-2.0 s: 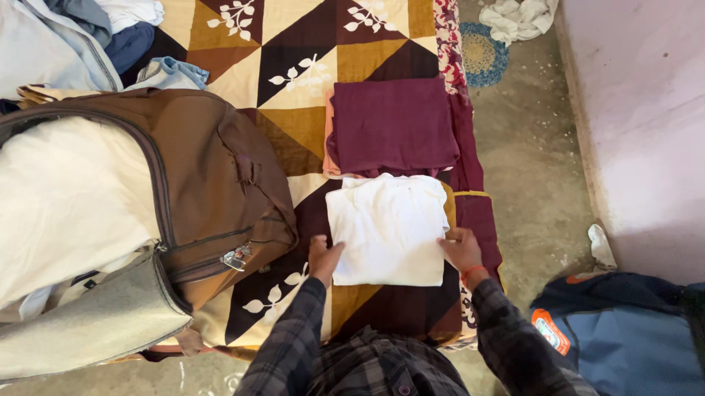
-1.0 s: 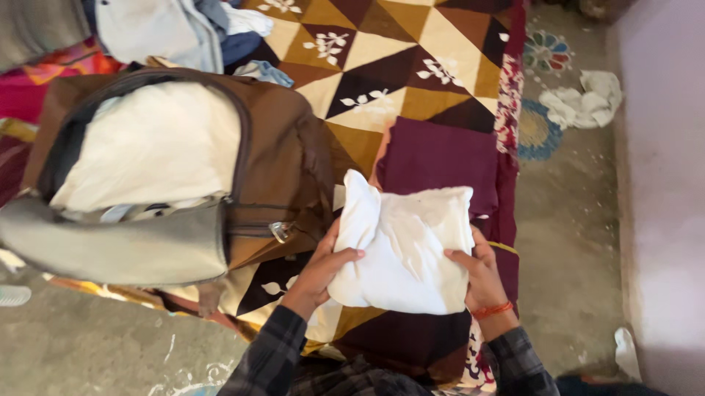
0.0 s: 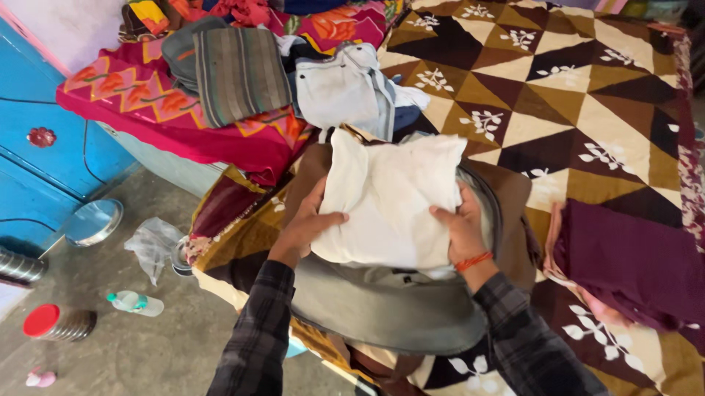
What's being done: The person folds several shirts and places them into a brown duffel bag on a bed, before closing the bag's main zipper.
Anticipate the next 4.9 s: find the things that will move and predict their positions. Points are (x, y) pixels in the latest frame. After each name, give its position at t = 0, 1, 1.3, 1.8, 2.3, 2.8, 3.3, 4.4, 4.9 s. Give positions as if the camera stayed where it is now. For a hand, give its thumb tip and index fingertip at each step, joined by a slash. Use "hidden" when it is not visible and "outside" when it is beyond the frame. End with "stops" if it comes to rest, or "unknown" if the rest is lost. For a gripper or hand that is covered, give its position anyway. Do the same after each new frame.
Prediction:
white folded shirt: (391, 201) (379, 194) (384, 197) (378, 196) (379, 196) (368, 199) (361, 211) (350, 198) (360, 185)
brown duffel bag: (408, 270) (413, 242) (415, 237) (414, 236) (412, 236) (417, 239) (410, 235) (410, 241) (410, 242)
left hand: (344, 219)/(339, 178) (317, 212)/(311, 207) (320, 205)/(308, 211) (322, 209)/(309, 207) (321, 213)/(309, 209) (357, 174)/(360, 159) (355, 166)/(360, 154) (328, 179)/(325, 163) (312, 220)/(306, 199)
right hand: (431, 209)/(442, 179) (352, 232)/(345, 205) (342, 239)/(347, 205) (323, 227)/(328, 213) (326, 223)/(328, 209) (352, 203)/(362, 176) (353, 182)/(360, 171) (363, 198)/(370, 172) (337, 229)/(331, 206)

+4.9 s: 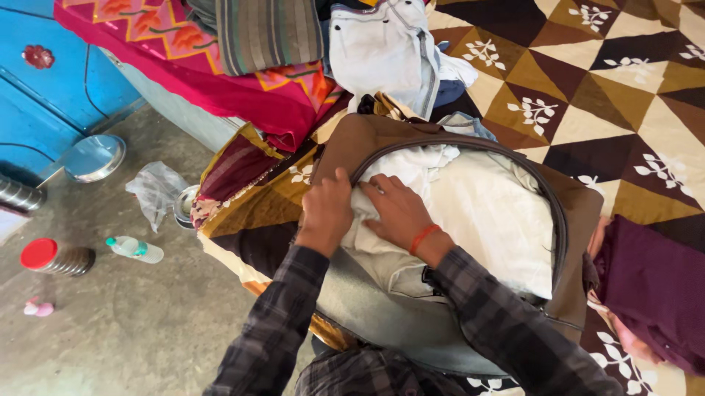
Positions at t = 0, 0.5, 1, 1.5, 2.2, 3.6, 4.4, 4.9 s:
white folded shirt: (403, 174) (409, 172) (412, 183) (395, 184) stops
brown duffel bag: (446, 242) (459, 244) (466, 245) (461, 246) (445, 248) (394, 230) stops
left hand: (340, 202)/(336, 177) (347, 200)/(344, 174) (352, 202)/(347, 175) (351, 206)/(342, 186) (354, 212)/(350, 192) (505, 304)/(518, 294) (623, 301)/(619, 296) (596, 311)/(583, 299)
right hand: (369, 218)/(365, 192) (370, 217)/(357, 201) (344, 215)/(342, 207) (382, 208)/(398, 163) (370, 264)/(366, 236) (521, 296)/(540, 312) (625, 338)/(625, 346) (697, 383)/(694, 380)

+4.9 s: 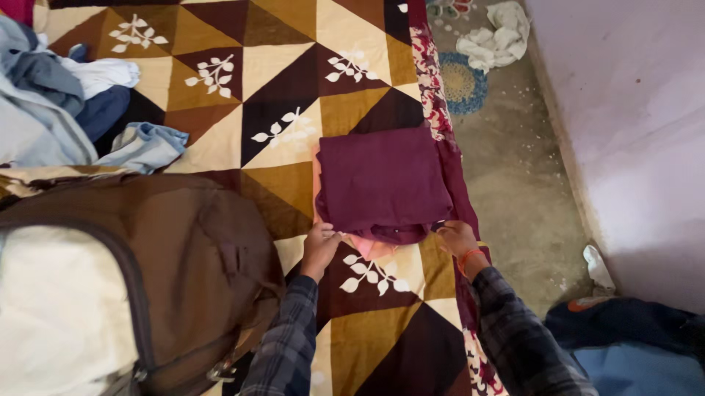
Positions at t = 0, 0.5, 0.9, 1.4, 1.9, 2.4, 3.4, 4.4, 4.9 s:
maroon folded shirt: (382, 181) (381, 187) (385, 183) (383, 237) (391, 300) (395, 305) (33, 347) (61, 314) (71, 298)
brown duffel bag: (116, 291) (116, 291) (116, 291) (116, 291) (116, 291) (116, 291) (116, 291) (133, 303) (139, 292)
left hand: (338, 232)/(331, 226) (345, 217)/(337, 219) (341, 209)/(332, 208) (336, 275)/(332, 261) (336, 334)/(328, 311) (340, 313)/(327, 289) outside (8, 258)/outside (37, 235)/(26, 218)
right hand: (437, 228)/(438, 225) (439, 215)/(436, 228) (433, 202)/(438, 199) (436, 268)/(435, 263) (444, 342)/(440, 324) (446, 303)/(448, 288) (141, 320)/(127, 258) (41, 212)/(25, 190) (50, 196)/(36, 183)

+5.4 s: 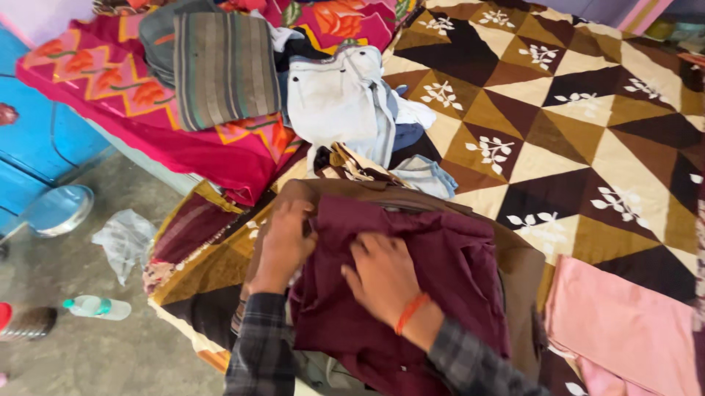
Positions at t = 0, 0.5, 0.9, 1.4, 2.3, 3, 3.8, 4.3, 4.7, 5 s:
maroon folded shirt: (399, 286) (407, 288) (401, 274) (394, 253) (379, 262) (372, 263) (381, 257) (376, 263) (386, 265) (400, 262)
brown duffel bag: (391, 297) (393, 299) (403, 296) (391, 297) (384, 296) (375, 306) (381, 301) (380, 308) (376, 308) (395, 307)
left hand: (313, 232)/(308, 206) (308, 230)/(312, 207) (315, 224)/(310, 211) (316, 225)/(313, 207) (373, 266)/(371, 242) (454, 308)/(460, 261) (486, 322)/(489, 275) (486, 334)/(485, 284) (299, 261)/(290, 241) (298, 265)/(289, 250)
right hand: (346, 270)/(356, 249) (330, 293)/(350, 237) (325, 276)/(343, 228) (317, 239)/(331, 205) (386, 238)/(414, 204) (481, 287)/(503, 287) (489, 300)/(512, 288) (482, 306)/(497, 297) (360, 277)/(346, 254) (320, 276)/(310, 254)

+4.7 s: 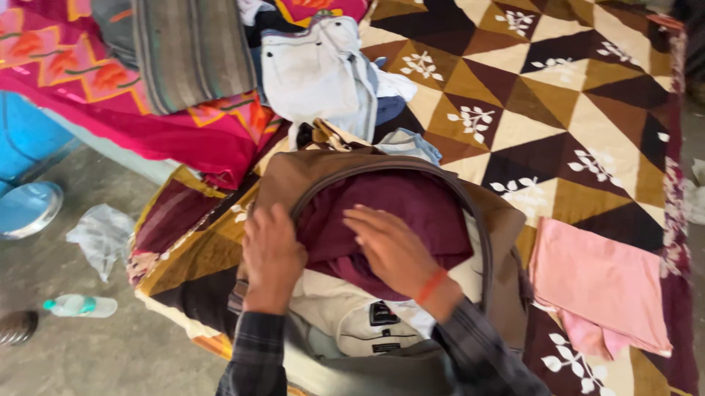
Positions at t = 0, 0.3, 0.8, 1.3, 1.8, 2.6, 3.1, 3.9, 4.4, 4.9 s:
maroon folded shirt: (386, 229) (398, 228) (391, 226) (398, 225) (400, 227) (386, 236) (391, 236) (391, 236) (391, 236) (368, 224)
brown duffel bag: (380, 270) (397, 268) (393, 264) (396, 266) (397, 266) (390, 263) (381, 265) (389, 274) (379, 271) (364, 264)
left hand: (299, 233)/(288, 213) (298, 238)/(287, 224) (295, 242)/(287, 228) (293, 241)/(291, 228) (323, 188)/(324, 168) (343, 215)/(348, 202) (382, 186)/(395, 157) (351, 187)/(365, 172) (347, 207)/(360, 180) (420, 278)/(437, 247)
right hand: (362, 242)/(346, 221) (321, 247)/(308, 227) (319, 228)/(325, 195) (310, 209)/(320, 190) (322, 220)/(333, 188) (362, 212)/(373, 178) (438, 195)/(451, 166) (459, 206)/(453, 186) (484, 243)/(491, 215) (481, 276)/(506, 255)

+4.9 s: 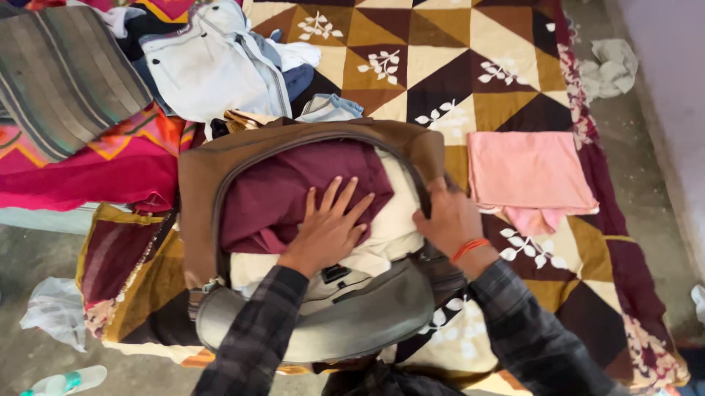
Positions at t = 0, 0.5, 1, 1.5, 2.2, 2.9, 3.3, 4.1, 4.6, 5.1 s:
maroon folded shirt: (303, 196) (300, 214) stops
pink folded shirt: (529, 174) (529, 174) (529, 174) (529, 174) (516, 197) (517, 206) (528, 266) (524, 238) (549, 237) (472, 195)
brown duffel bag: (317, 236) (304, 236) (287, 240) stops
left hand: (364, 229)/(371, 196) (409, 248)/(420, 210) (449, 206)/(448, 188) (505, 189)/(504, 170) (471, 214)/(458, 202) (463, 232)/(464, 233) (459, 292)/(447, 285) (484, 231)/(467, 225) (506, 215)/(495, 205) (428, 209)/(434, 194)
right hand: (415, 210)/(431, 185) (417, 218)/(424, 201) (483, 204)/(494, 190) (539, 215)/(552, 206) (566, 229)/(582, 214) (579, 236)/(575, 235) (598, 300)/(592, 293) (564, 243)/(577, 246) (591, 239)/(589, 237) (540, 166)/(530, 151)

